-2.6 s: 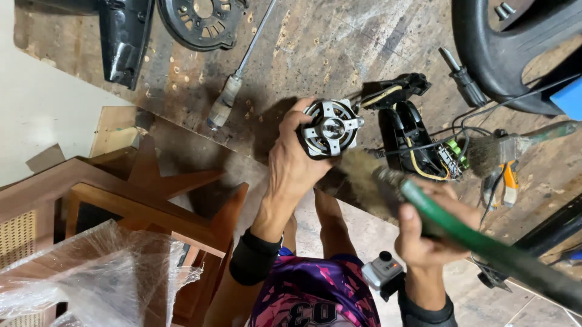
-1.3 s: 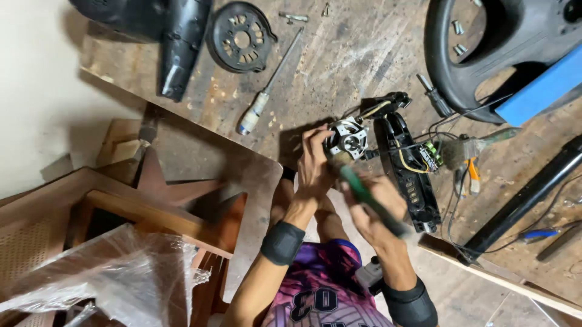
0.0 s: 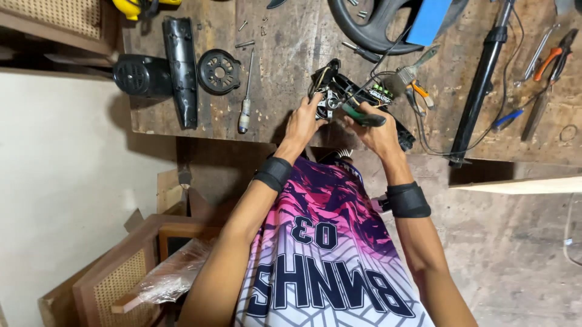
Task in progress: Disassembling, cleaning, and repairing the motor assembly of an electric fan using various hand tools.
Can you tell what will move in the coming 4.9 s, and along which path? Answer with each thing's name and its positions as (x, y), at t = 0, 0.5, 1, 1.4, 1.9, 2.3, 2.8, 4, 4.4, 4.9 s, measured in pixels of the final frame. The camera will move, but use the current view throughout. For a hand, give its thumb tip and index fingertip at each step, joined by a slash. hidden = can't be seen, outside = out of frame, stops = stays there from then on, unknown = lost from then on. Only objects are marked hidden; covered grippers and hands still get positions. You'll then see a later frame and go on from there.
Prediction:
green-handled brush: (355, 113) (363, 110) (348, 109) (346, 109) (343, 114) (343, 112) (352, 122) (336, 88) (333, 87) (324, 81)
silver metal fan motor: (326, 104) (325, 106) (317, 106) (319, 98) (322, 98) (324, 96) (322, 101) (305, 100) stops
left hand: (325, 122)/(320, 95) (322, 124)/(317, 99) (316, 123)/(310, 99) (319, 113)/(314, 95) (310, 103)/(321, 92) (311, 102)/(323, 91) (312, 99)/(322, 92) (310, 108)/(300, 95) (306, 110)/(302, 93) (303, 111)/(301, 94)
right hand: (346, 120)/(359, 116) (350, 122)/(359, 110) (338, 123)/(349, 114) (339, 119)/(351, 113) (342, 124)/(346, 113) (348, 124)/(346, 109) (358, 131)/(352, 119) (344, 93)/(335, 84) (337, 92)/(331, 86) (334, 87)/(330, 82)

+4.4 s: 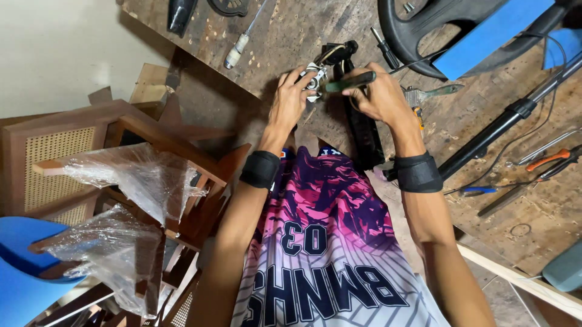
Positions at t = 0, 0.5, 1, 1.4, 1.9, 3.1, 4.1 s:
green-handled brush: (345, 84) (339, 73) (365, 77) (339, 81) (350, 92) (367, 98) (367, 105)
right hand: (346, 92)/(344, 82) (345, 85)/(345, 77) (355, 87)/(357, 70) (346, 92)/(341, 75) (350, 102)/(351, 86) (360, 98)/(370, 97) (357, 110)/(367, 107)

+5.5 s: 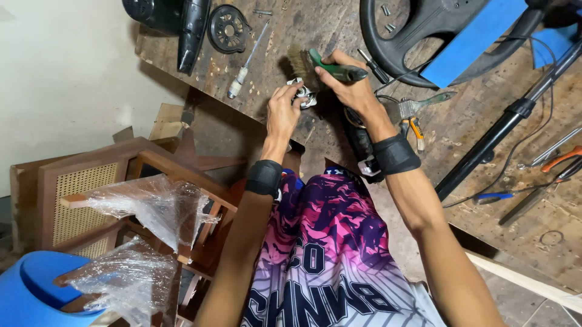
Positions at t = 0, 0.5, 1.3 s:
green-handled brush: (327, 68) (323, 56) (333, 68)
right hand: (319, 71)/(329, 65) (314, 57)/(324, 54) (326, 69)/(337, 66)

